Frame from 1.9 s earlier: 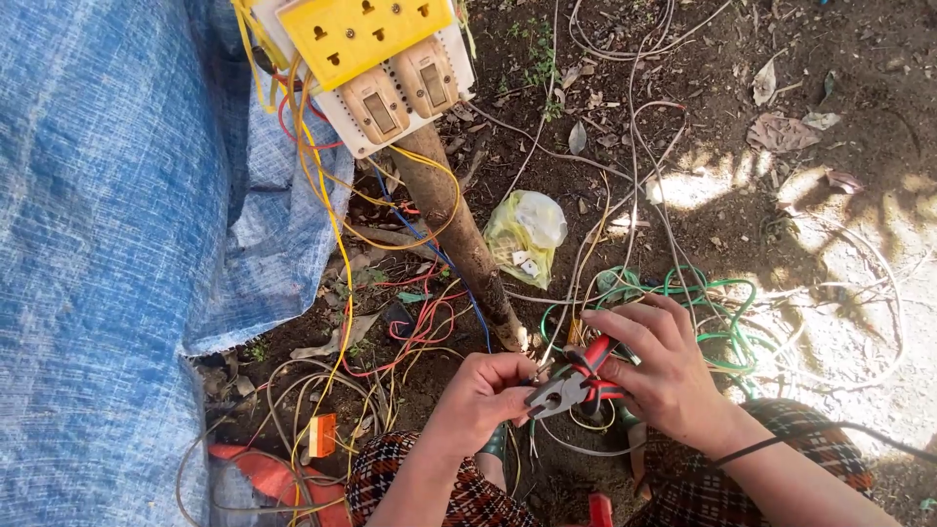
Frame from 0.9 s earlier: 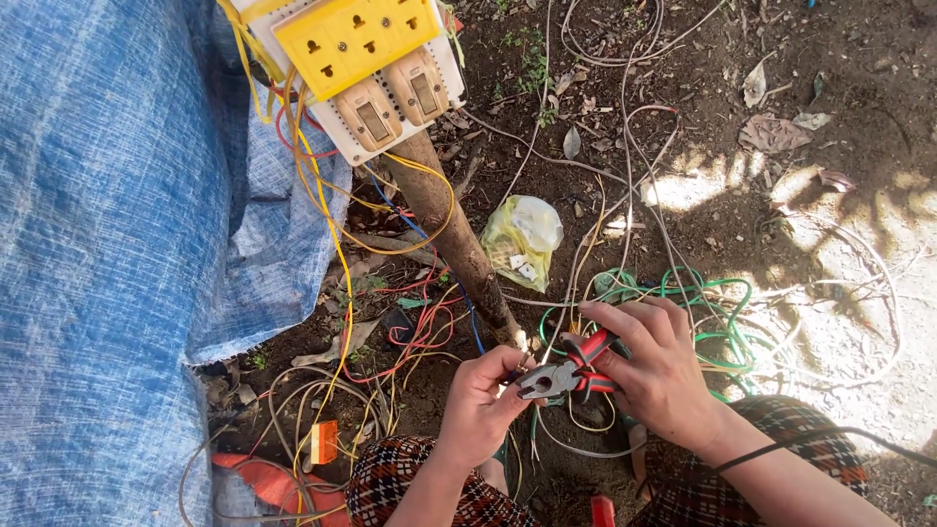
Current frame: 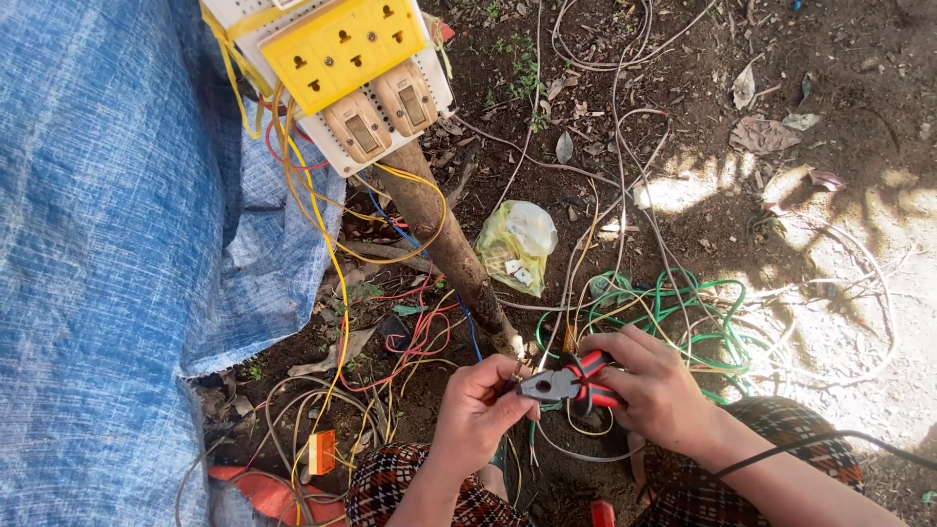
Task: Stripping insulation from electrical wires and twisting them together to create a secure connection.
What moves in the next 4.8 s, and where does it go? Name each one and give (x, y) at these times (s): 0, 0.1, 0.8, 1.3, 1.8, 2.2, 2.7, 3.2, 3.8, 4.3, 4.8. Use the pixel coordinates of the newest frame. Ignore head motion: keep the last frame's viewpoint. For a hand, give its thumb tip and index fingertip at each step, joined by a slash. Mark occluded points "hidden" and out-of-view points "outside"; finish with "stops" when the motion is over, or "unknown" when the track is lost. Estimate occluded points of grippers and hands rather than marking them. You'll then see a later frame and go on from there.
red and black pliers: (572, 384) (573, 384) (587, 365) (574, 365) (600, 346) (599, 350) (570, 387) (570, 370) (570, 367) (585, 373) (572, 397)
brass plug pin: hidden hidden (501, 339) (512, 363) (489, 353) (499, 338) hidden hidden hidden hidden hidden
left hand: (537, 399)/(539, 386) (534, 400)/(539, 390) (519, 377)/(515, 368) (520, 383)/(522, 378) (506, 376)/(510, 369) (520, 366)/(521, 355) (542, 390)/(537, 340) (543, 398)/(542, 330) (545, 396)/(543, 365) (531, 384)/(537, 385) (543, 395)/(553, 388)
right hand: (584, 388)/(594, 381) (589, 396)/(585, 384) (604, 370)/(565, 337) (598, 371)/(567, 346) (624, 360)/(590, 337) (587, 368)/(570, 341) (564, 390)/(545, 371) (549, 389)/(544, 370) (553, 392)/(546, 378) (569, 385)/(555, 352) (570, 397)/(573, 384)

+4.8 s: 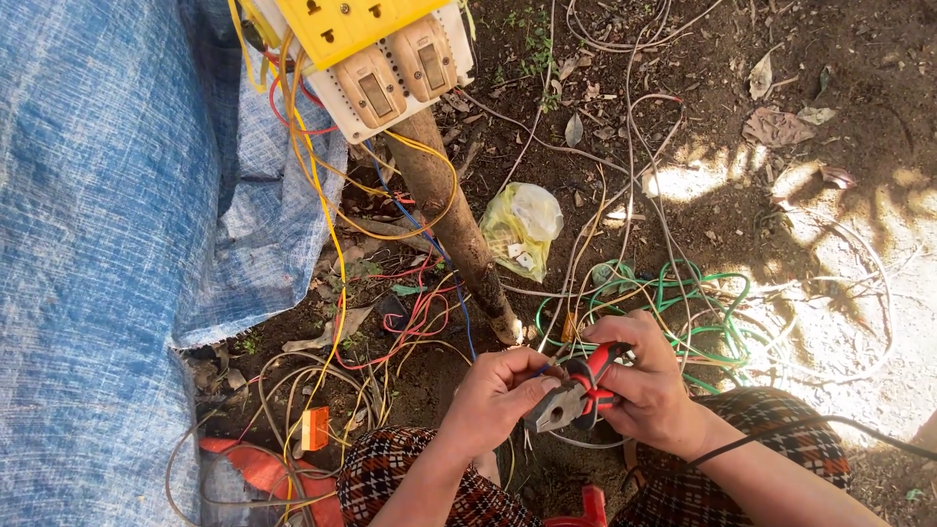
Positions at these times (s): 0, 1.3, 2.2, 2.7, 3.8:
red and black pliers: (580, 391) (593, 341) (580, 343) (629, 315) (673, 361)
blue electrical wire: (466, 313) (476, 310) (481, 310) (483, 310) (483, 299)
brass plug pin: hidden (557, 371) hidden hidden (513, 315)
left hand: (549, 389)/(560, 382) (552, 378)/(552, 383) (554, 371)/(559, 374) (543, 368)/(546, 368) (527, 339)/(532, 331)
right hand: (579, 391)/(582, 378) (564, 374)/(570, 362) (578, 362)/(575, 352) (603, 337)/(605, 316) (579, 324)/(574, 310)

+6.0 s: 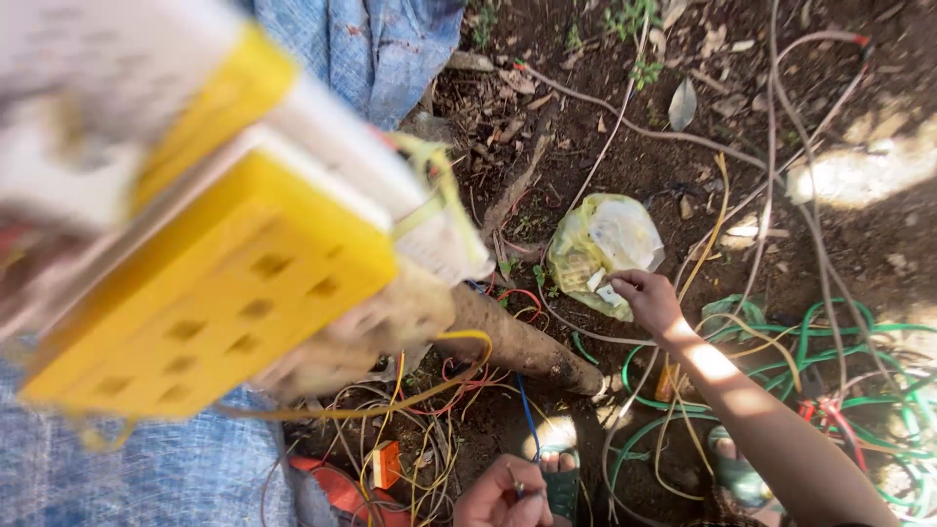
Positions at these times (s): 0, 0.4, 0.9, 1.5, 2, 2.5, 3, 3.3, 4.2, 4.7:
blue electrical wire: (526, 407) (529, 445) (478, 481) (511, 506) outside outside (528, 516) (526, 522) (532, 501) (523, 503)
brass plug pin: hidden (672, 396) outside outside outside outside outside outside outside outside
left hand: (533, 496)/(537, 487) (613, 518)/(623, 505) outside outside outside outside outside outside outside outside
right hand: (616, 285)/(608, 279) (687, 397)/(669, 393) outside outside outside outside outside outside outside outside

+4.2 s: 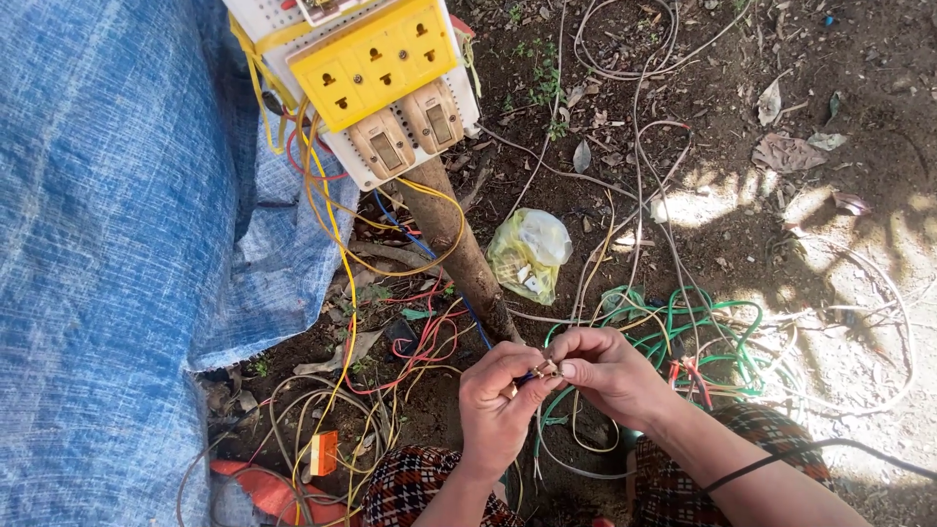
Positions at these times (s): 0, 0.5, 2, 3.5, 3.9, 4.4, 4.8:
blue electrical wire: (479, 326) (473, 326) (458, 324) stops
brass plug pin: (548, 367) (541, 362) (565, 361) (561, 362) stops
right hand: (560, 372)/(554, 364) (570, 370)/(571, 367) (579, 362)/(580, 354) (578, 363)/(570, 355) stops

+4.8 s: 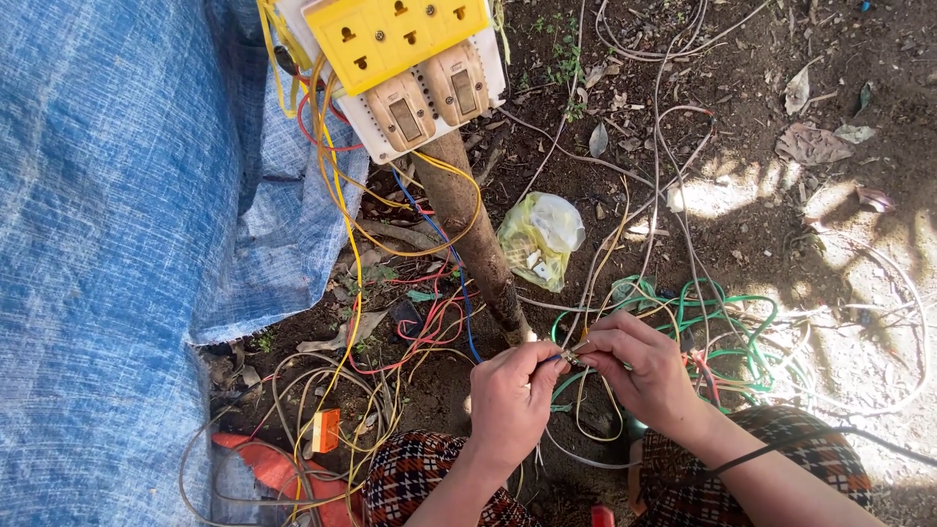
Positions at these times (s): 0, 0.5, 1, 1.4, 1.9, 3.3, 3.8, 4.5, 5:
blue electrical wire: (467, 310) (480, 314) (469, 311) (466, 311) (471, 311) (512, 320) (509, 313) (443, 268) (441, 267)
black-handled screwdriver: hidden hidden hidden hidden hidden (594, 357) (639, 390) (642, 284) (612, 306)
brass plug pin: hidden hidden hidden hidden hidden (452, 302) (467, 303) (486, 290) (478, 293)
brass plug pin: (571, 356) (570, 354) (570, 361) (567, 362) (568, 358) (468, 310) (488, 311) (515, 288) (506, 287)
left hand: (560, 367)/(559, 353) (555, 369)/(564, 356) (557, 373)/(555, 372) (556, 378)/(552, 371) (560, 372)/(558, 366) (465, 320)/(484, 321) (486, 324)/(503, 320) (511, 301)/(531, 297) (506, 301)/(523, 293)
right hand: (588, 358)/(583, 352) (586, 357)/(584, 347) (585, 362)/(582, 357) (584, 366)/(578, 362) (585, 360)/(580, 359) (606, 378)/(616, 366) (653, 379)/(654, 375) (671, 297)/(696, 276) (634, 314)/(656, 297)

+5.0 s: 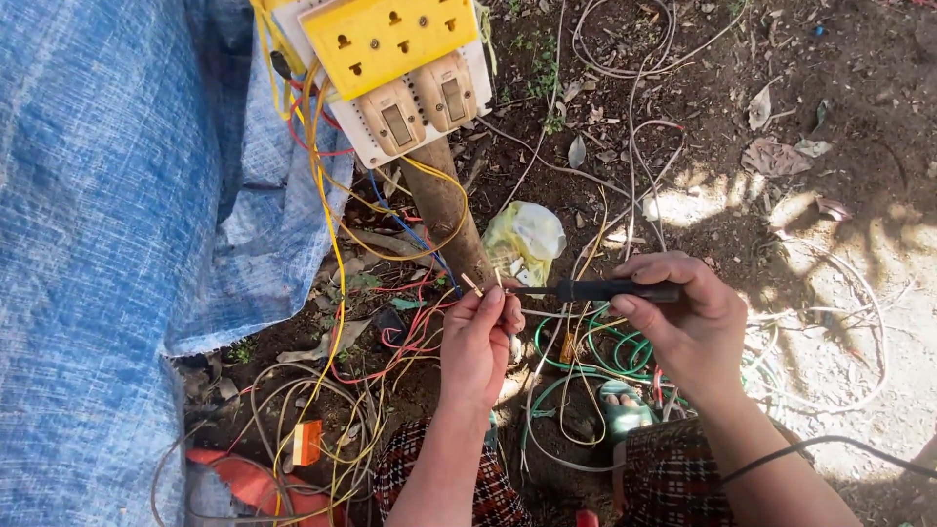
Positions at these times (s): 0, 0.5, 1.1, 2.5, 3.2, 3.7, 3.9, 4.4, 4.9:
blue electrical wire: (436, 259) (436, 257) (427, 237) (408, 201) (406, 204) (410, 208) (459, 277) (457, 276) (408, 200)
black-handled screwdriver: (597, 291) (590, 294) (577, 299) (558, 309) (564, 316) (563, 319) (559, 322) (545, 315) (556, 337)
brass plug pin: (471, 284) (469, 286) (458, 286) (460, 290) (467, 297) (469, 299) (469, 303) (469, 304) (472, 316)
brass plug pin: (498, 278) (497, 280) (486, 279) (489, 283) (496, 289) (497, 292) (497, 293) (495, 294) (501, 308)
left hand: (498, 292)/(514, 284) (494, 291)/(511, 286) (484, 292)/(501, 283) (487, 296)/(503, 289) (494, 302)/(509, 294) (495, 304)/(509, 298) (495, 308)/(510, 303) (491, 307)/(506, 302) (496, 317)/(512, 313)
right hand: (618, 297)/(637, 281) (613, 303)/(625, 279) (596, 310)/(595, 290) (570, 325)/(563, 298) (572, 335)/(561, 320) (571, 332)/(558, 313) (571, 326)/(552, 319) (561, 329)/(545, 309) (569, 327)/(543, 328)

